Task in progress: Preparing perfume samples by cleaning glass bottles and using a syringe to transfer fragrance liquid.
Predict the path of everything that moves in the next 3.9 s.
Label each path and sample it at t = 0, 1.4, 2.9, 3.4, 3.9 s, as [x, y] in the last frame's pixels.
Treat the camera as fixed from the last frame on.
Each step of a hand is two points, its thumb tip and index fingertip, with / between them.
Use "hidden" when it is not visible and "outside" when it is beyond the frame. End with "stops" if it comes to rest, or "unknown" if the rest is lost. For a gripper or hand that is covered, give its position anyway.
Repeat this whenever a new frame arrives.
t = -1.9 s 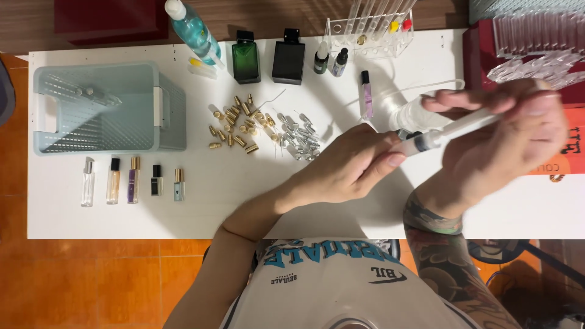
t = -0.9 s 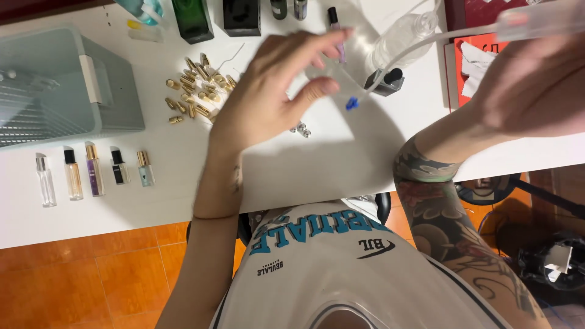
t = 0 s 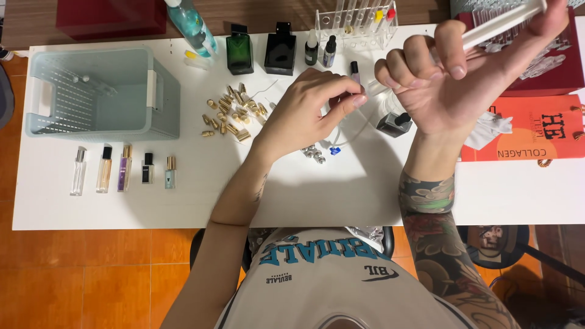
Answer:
plastic syringe with white plunger: [448, 50] [346, 108] [351, 91] [359, 83] [515, 89]
clear tube with blue roller clamp: [335, 150] [326, 129] [309, 70] [329, 73] [338, 105]
left hand: [364, 101]/[356, 97] [240, 26]/[258, 28] [298, 53]/[300, 38] [325, 70]/[327, 58] [328, 74]/[335, 50]
right hand: [555, 36]/[455, 79] [327, 140]/[324, 90] [321, 98]/[316, 78] [327, 82]/[335, 86] [484, 69]/[469, 68]

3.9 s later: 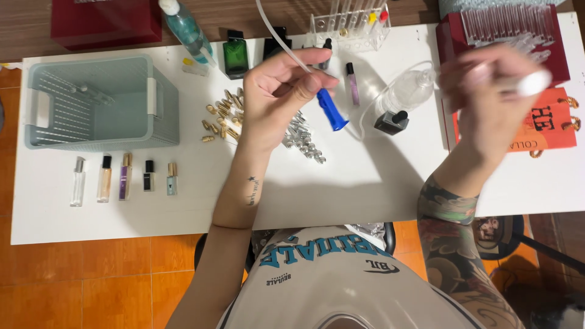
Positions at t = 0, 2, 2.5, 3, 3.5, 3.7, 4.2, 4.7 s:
plastic syringe with white plunger: [503, 84] [438, 56] [437, 58] [437, 61] [446, 51] [446, 59] [454, 62] [450, 62]
clear tube with blue roller clamp: [331, 110] [369, 111] stops
small clear glass bottle: hidden [340, 103] [348, 63] [349, 57] [355, 66] [368, 77] [379, 85] [381, 86]
left hand: [319, 80]/[324, 56] [343, 116]/[342, 102] [348, 77]/[348, 57] [348, 75]/[347, 46] [354, 82]/[346, 56] [366, 94]/[359, 67] [373, 103]/[371, 75] [373, 103]/[372, 76]
right hand: [471, 66]/[457, 66] [506, 25]/[465, 52] unknown

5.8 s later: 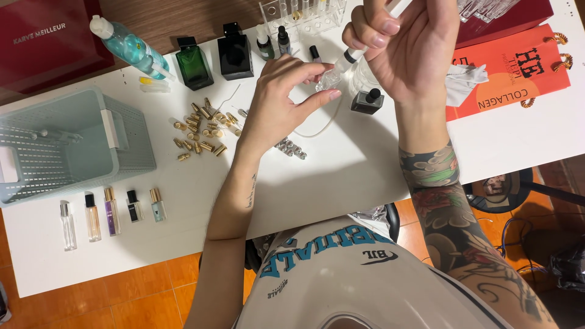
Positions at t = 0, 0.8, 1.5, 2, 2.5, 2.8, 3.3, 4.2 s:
plastic syringe with white plunger: [367, 38] [356, 48] outside outside outside [412, 7] [367, 35] [333, 58]
clear tube with blue roller clamp: [306, 135] [306, 135] [306, 135] [260, 128] [238, 156] [196, 192] [164, 223] [155, 204]
small clear glass bottle: [328, 80] [308, 93] [295, 111] [295, 119] stops
left hand: [337, 96]/[329, 68] [336, 94]/[326, 75] [311, 115]/[311, 103] [284, 80]/[278, 85] [288, 74]/[288, 59] [279, 57]/[277, 67] [268, 64]/[268, 64] [267, 73]/[260, 63]
right hand: outside/[390, 14] outside/[383, 5] outside outside outside outside [367, 42]/outside [330, 72]/[335, 54]

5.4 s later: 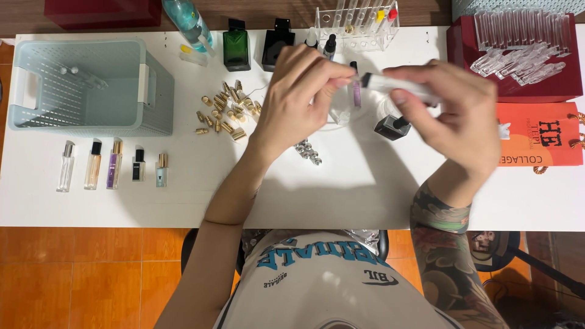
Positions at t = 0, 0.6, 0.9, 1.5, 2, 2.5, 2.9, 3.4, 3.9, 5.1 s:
plastic syringe with white plunger: [402, 88] [525, 56] [549, 47] [534, 41] [330, 80] [319, 74] [312, 79] [306, 73] [320, 76] hidden
clear tube with blue roller clamp: [344, 84] [351, 73] [350, 78] [347, 63] [278, 62] [281, 38] [279, 38] [275, 44] [275, 52] [390, 52]
left hand: [332, 73]/[340, 75] [343, 69]/[357, 92] [353, 89]/[372, 78] [363, 130]/[374, 126] [302, 68]/[339, 69] [275, 58]/[327, 30] [281, 46]/[313, 66] [286, 32]/[296, 41] [305, 50]/[303, 48] [304, 24]/[348, 26]
right hand: [396, 93]/[398, 77] [534, 67]/[529, 52] [560, 62]/[555, 35] [547, 58]/[562, 21] [337, 109]/[374, 46] [339, 104]/[347, 107] [329, 112]/[335, 113] [325, 114]/[335, 119] [334, 93]/[339, 106] outside

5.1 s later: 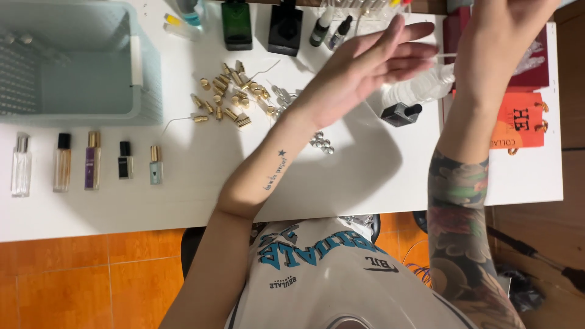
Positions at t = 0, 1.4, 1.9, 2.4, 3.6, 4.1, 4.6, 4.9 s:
plastic syringe with white plunger: hidden [417, 54] hidden hidden [380, 49] [354, 58] [374, 61] [368, 69]
clear tube with blue roller clamp: [439, 57] [362, 125] [358, 97] [360, 103] [341, 92] [318, 36] [332, 13] [325, 12]
left hand: [384, 21]/[419, 27] [399, 72]/[394, 84] [381, 49]/[375, 56] [398, 46]/[396, 41] outside outside [330, 2]/outside outside

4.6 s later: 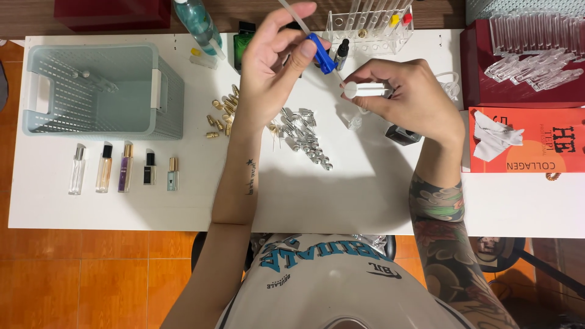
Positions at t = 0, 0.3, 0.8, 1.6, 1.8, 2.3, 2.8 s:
plastic syringe with white plunger: [370, 90] [366, 96] [370, 78] [398, 56] hidden hidden hidden
clear tube with blue roller clamp: [321, 53] [315, 53] [331, 65] [361, 91] [370, 85] [375, 122] [345, 101]
left hand: [311, 47]/[308, 13] [301, 36]/[309, 18] [317, 48]/[319, 41] [347, 85]/[343, 73] [356, 67]/[357, 59] [379, 113]/[387, 67] [348, 88]/[364, 56]
right hand: [356, 96]/[354, 78] [354, 106]/[352, 84] [340, 85]/[344, 67] [372, 79]/[377, 65] [522, 52]/[530, 44] unknown

